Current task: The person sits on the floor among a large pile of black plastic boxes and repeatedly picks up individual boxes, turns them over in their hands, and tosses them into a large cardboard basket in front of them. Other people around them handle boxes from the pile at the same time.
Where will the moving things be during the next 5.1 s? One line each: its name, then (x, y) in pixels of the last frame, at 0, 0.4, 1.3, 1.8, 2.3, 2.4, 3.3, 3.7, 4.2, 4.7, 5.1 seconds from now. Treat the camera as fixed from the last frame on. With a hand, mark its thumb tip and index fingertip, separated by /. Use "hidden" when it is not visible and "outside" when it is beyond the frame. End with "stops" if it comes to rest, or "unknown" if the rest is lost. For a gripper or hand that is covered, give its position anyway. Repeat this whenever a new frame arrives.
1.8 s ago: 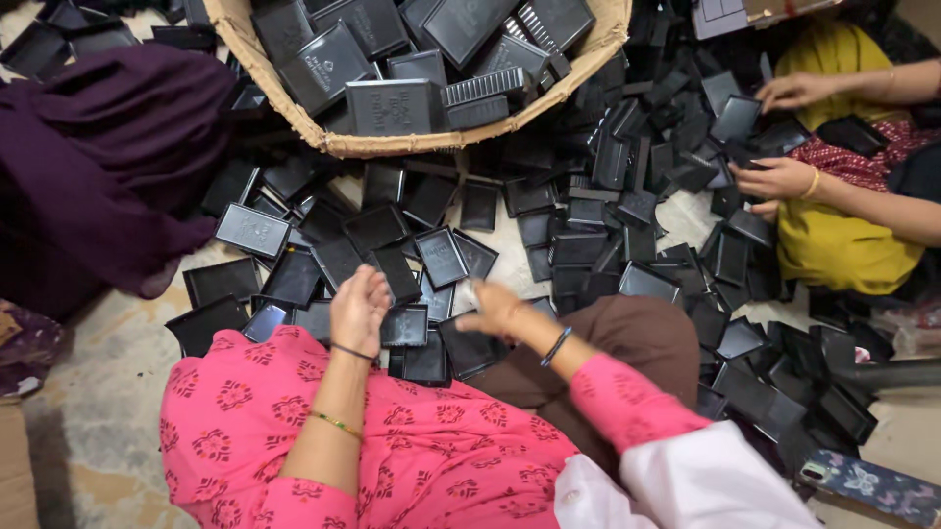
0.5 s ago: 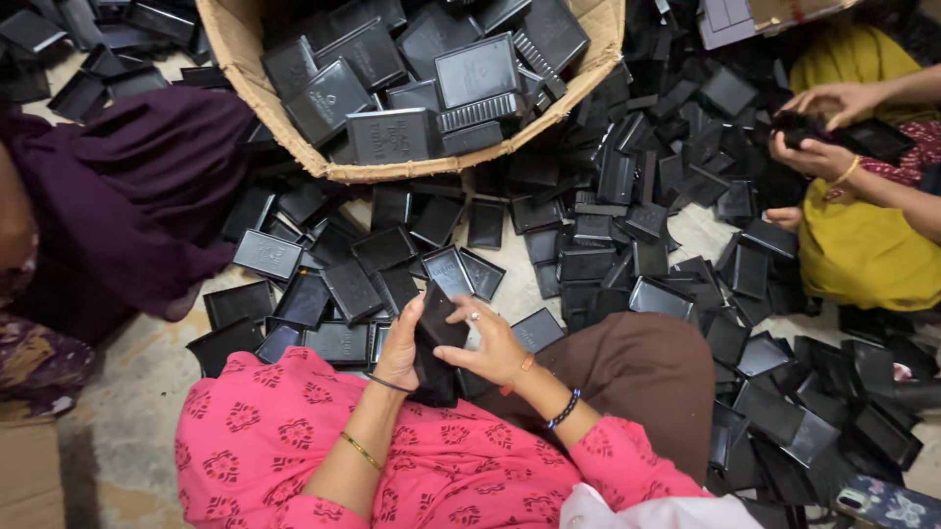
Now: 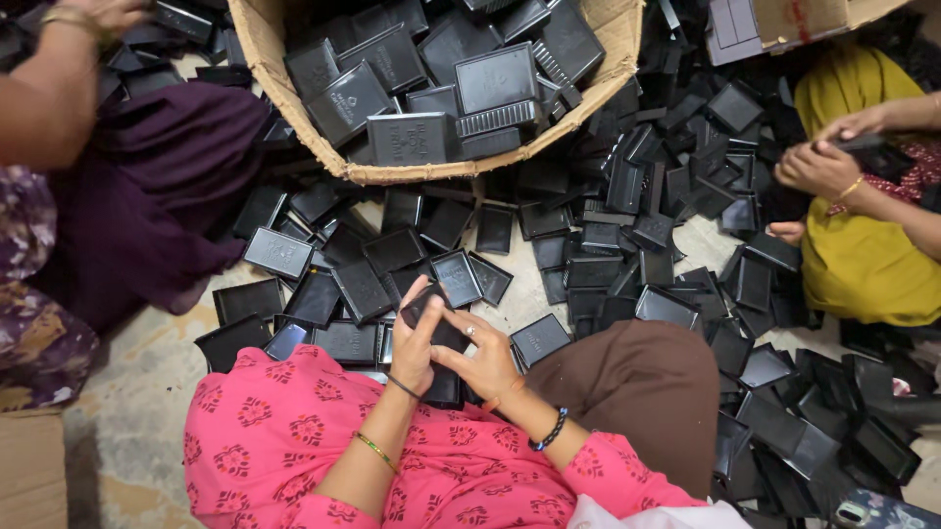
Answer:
black plastic box: (437, 323) (422, 236) hidden hidden hidden hidden hidden hidden hidden hidden hidden
black tray with orange lump: hidden hidden hidden hidden hidden hidden hidden (725, 525) (725, 525) (718, 497) (728, 505)
left hand: (426, 301)/(427, 279) (360, 280)/(391, 257) (442, 325)/(434, 316) (501, 357)/(540, 336) (537, 336)/(566, 331) (542, 325)/(574, 311) (461, 289)/(445, 268) (481, 317)/(472, 283) (458, 314)/(453, 286) (485, 313)/(480, 291) (483, 315)/(477, 298)
right hand: (437, 347)/(447, 307) (463, 274)/(459, 259) (551, 353)/(556, 326) (747, 490)/(742, 496) (686, 343)/(678, 343) (651, 292)/(667, 272) (730, 414)/(741, 410) (720, 518)/(763, 492) (724, 503)/(765, 493) (697, 508)/(727, 485) (712, 518)/(738, 498)

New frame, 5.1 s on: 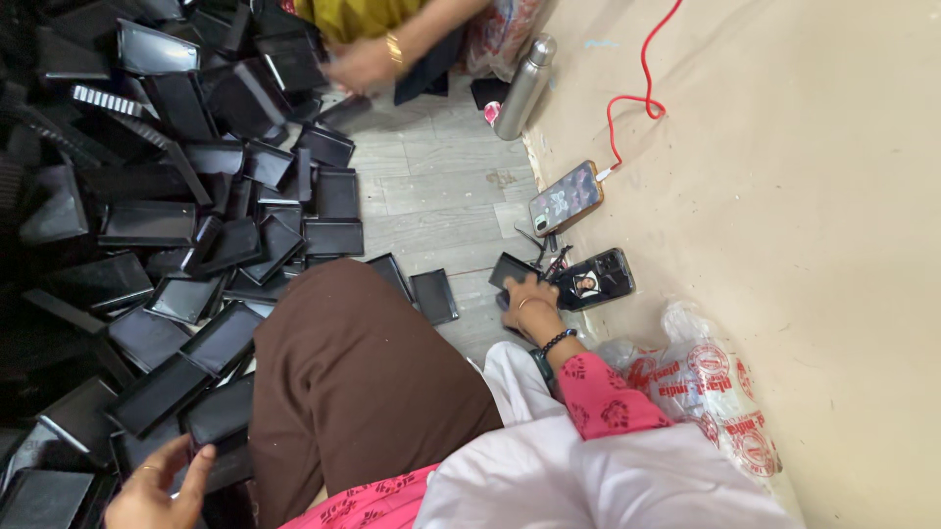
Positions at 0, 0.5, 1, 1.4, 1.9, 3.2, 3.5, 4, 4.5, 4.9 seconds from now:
black tray with orange lump: (509, 303) (531, 326) (525, 324) (507, 267) stops
black plastic tray: (512, 272) (438, 228) hidden hidden hidden hidden hidden hidden hidden hidden
black plastic tray: (434, 297) (434, 297) (434, 297) (434, 297) (398, 266) hidden hidden hidden hidden hidden
black plastic box: hidden hidden hidden hidden hidden hidden hidden hidden (148, 414) outside
left hand: (208, 450)/(188, 441) (202, 461)/(179, 454) (181, 466)/(171, 465) (189, 473)/(173, 456) (276, 459)/(242, 410) (285, 409)/(292, 368) (278, 396)/(272, 353) (253, 439)/(211, 430) (171, 505)/(164, 499) outside/(151, 512)
right hand: (512, 320)/(511, 287) (392, 296)/(412, 253) (509, 325)/(517, 285) (492, 272)/(515, 244) (386, 273)/(398, 238) (410, 311)/(406, 330) (317, 285)/(321, 278) (233, 300)/(235, 276) (197, 394)/(150, 327) (202, 525)/(173, 510)

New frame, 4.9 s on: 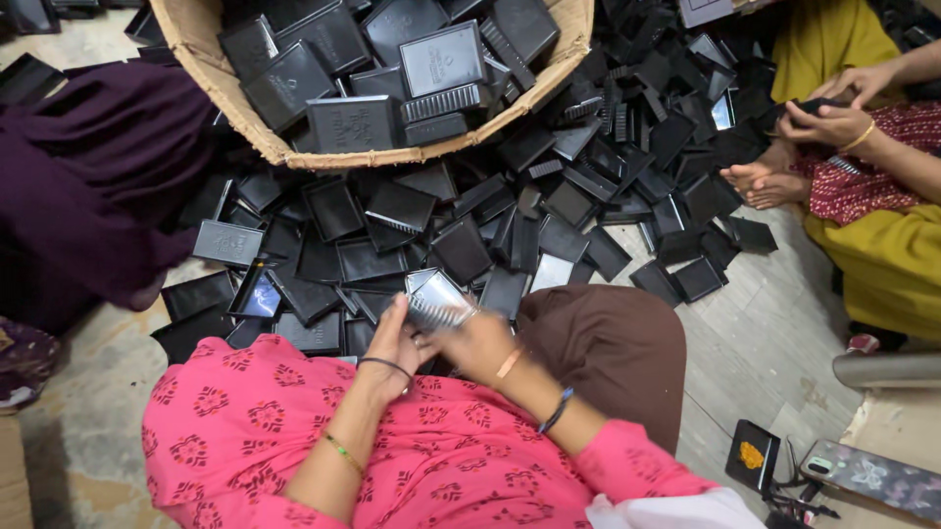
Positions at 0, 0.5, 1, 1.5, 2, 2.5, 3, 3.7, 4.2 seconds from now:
open cardboard basket: (375, 62) (375, 62) (375, 62) (375, 62) outside (443, 25) (404, 3) hidden hidden
black plastic box: (438, 310) (419, 318) (399, 334) (385, 322) outside outside outside hidden hidden
left hand: (400, 301)/(411, 300) (378, 288)/(396, 292) (345, 287)/(391, 272) (386, 290)/(371, 254) (355, 159)/(332, 142) (501, 125)/(469, 119) (564, 218)/(467, 222) unknown
right hand: (440, 339)/(439, 314) (444, 309)/(444, 304) (417, 338)/(422, 293) (411, 330)/(415, 280) (436, 193)/(406, 207) (477, 185)/(434, 176) (430, 171)/(443, 135) unknown

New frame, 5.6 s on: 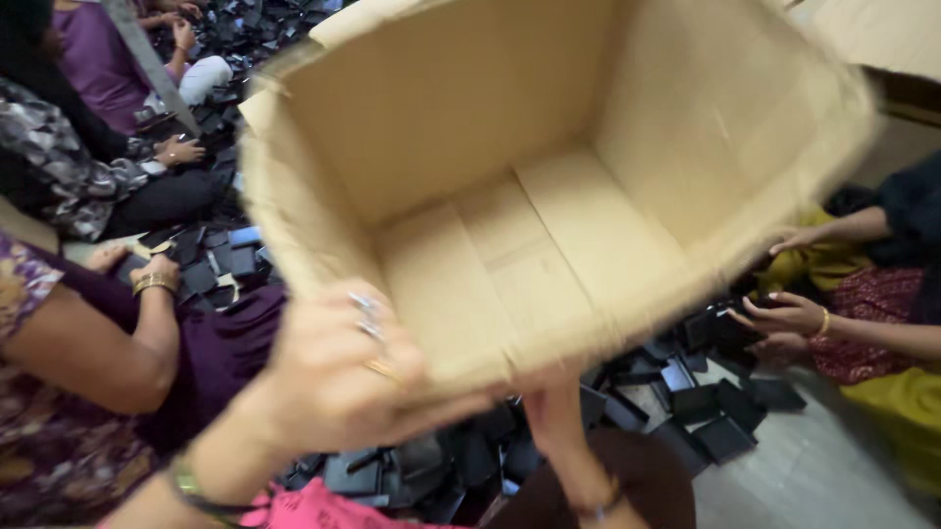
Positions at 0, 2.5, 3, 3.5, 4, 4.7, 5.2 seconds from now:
open cardboard basket: (529, 206) hidden (492, 160) (475, 153) (458, 145) (473, 214) (497, 231)
right hand: (548, 353)/(547, 328) (476, 321)/(482, 318) (459, 286)/(459, 285) (489, 270)/(491, 252) (569, 314)/(570, 297) (584, 286)/(600, 263) (573, 320)/(577, 303)

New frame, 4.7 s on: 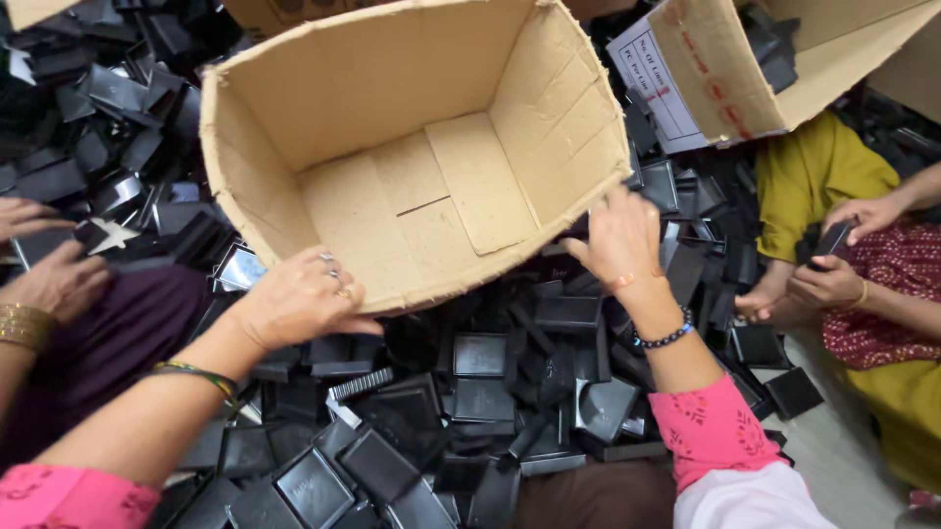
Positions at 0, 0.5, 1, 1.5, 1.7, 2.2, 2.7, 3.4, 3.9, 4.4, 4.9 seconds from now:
open cardboard basket: (412, 162) (454, 182) (470, 230) stops
black plastic box: hidden hidden hidden outside outside outside outside outside outside (344, 454) (344, 454)
left hand: (368, 330)/(337, 297) (373, 329)/(331, 304) (312, 420)/(282, 407) (350, 517)/(390, 513) (339, 487)/(346, 460) (325, 482)/(335, 460) (351, 462)/(362, 456) (324, 465)/(380, 426) (297, 470)/(338, 469) (389, 433)/(345, 419) (353, 451)/(313, 431)
right hand: (565, 249)/(586, 215) (549, 290)/(553, 266) (490, 331)/(495, 322) (456, 508)/(452, 494) (438, 522)/(435, 492) (461, 415)/(456, 385) (457, 382)/(467, 365) outside/(404, 473) outside (400, 416)/(407, 383) (439, 451)/(453, 426)

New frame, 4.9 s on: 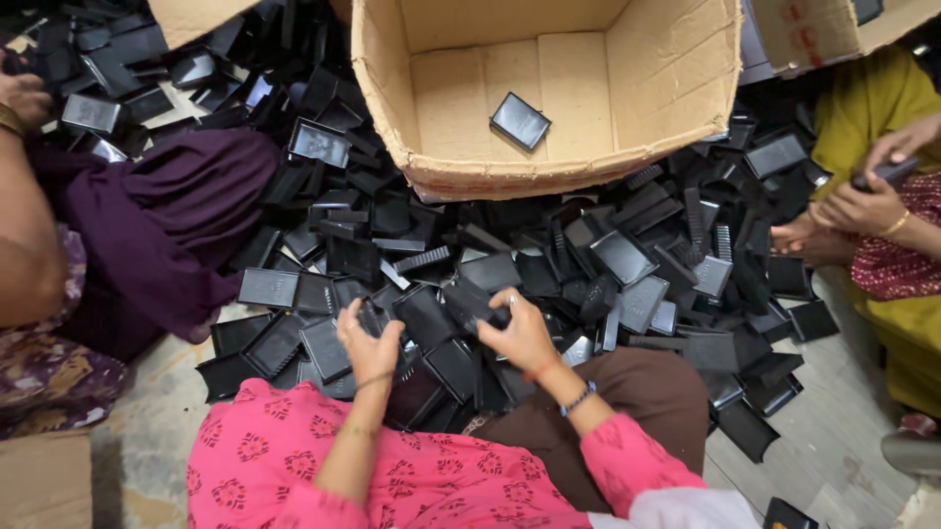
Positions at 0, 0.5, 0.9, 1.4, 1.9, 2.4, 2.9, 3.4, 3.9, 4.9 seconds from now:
black plastic box: (473, 304) (444, 339) (434, 353) (429, 370) (570, 150) stops
black plastic box: hidden hidden hidden hidden hidden (407, 365) (411, 365) (420, 344) (415, 358) (535, 112)
left hand: (401, 321)/(367, 302) (376, 309)/(412, 304) (369, 323)/(414, 309) (432, 351)/(422, 317) (354, 338)/(359, 329) (385, 337)/(390, 316) (377, 349)/(399, 350) (356, 307)/(405, 292) (346, 316)/(376, 323) (288, 346)/(273, 345)
right hand: (479, 325)/(494, 306) (470, 350)/(477, 332) (443, 376)/(454, 329) (445, 384)/(441, 349) (443, 302)/(448, 290) (434, 352)/(439, 355) (440, 339)/(431, 337) (427, 372)/(431, 325) (440, 356)/(447, 338) (353, 347)/(361, 329)

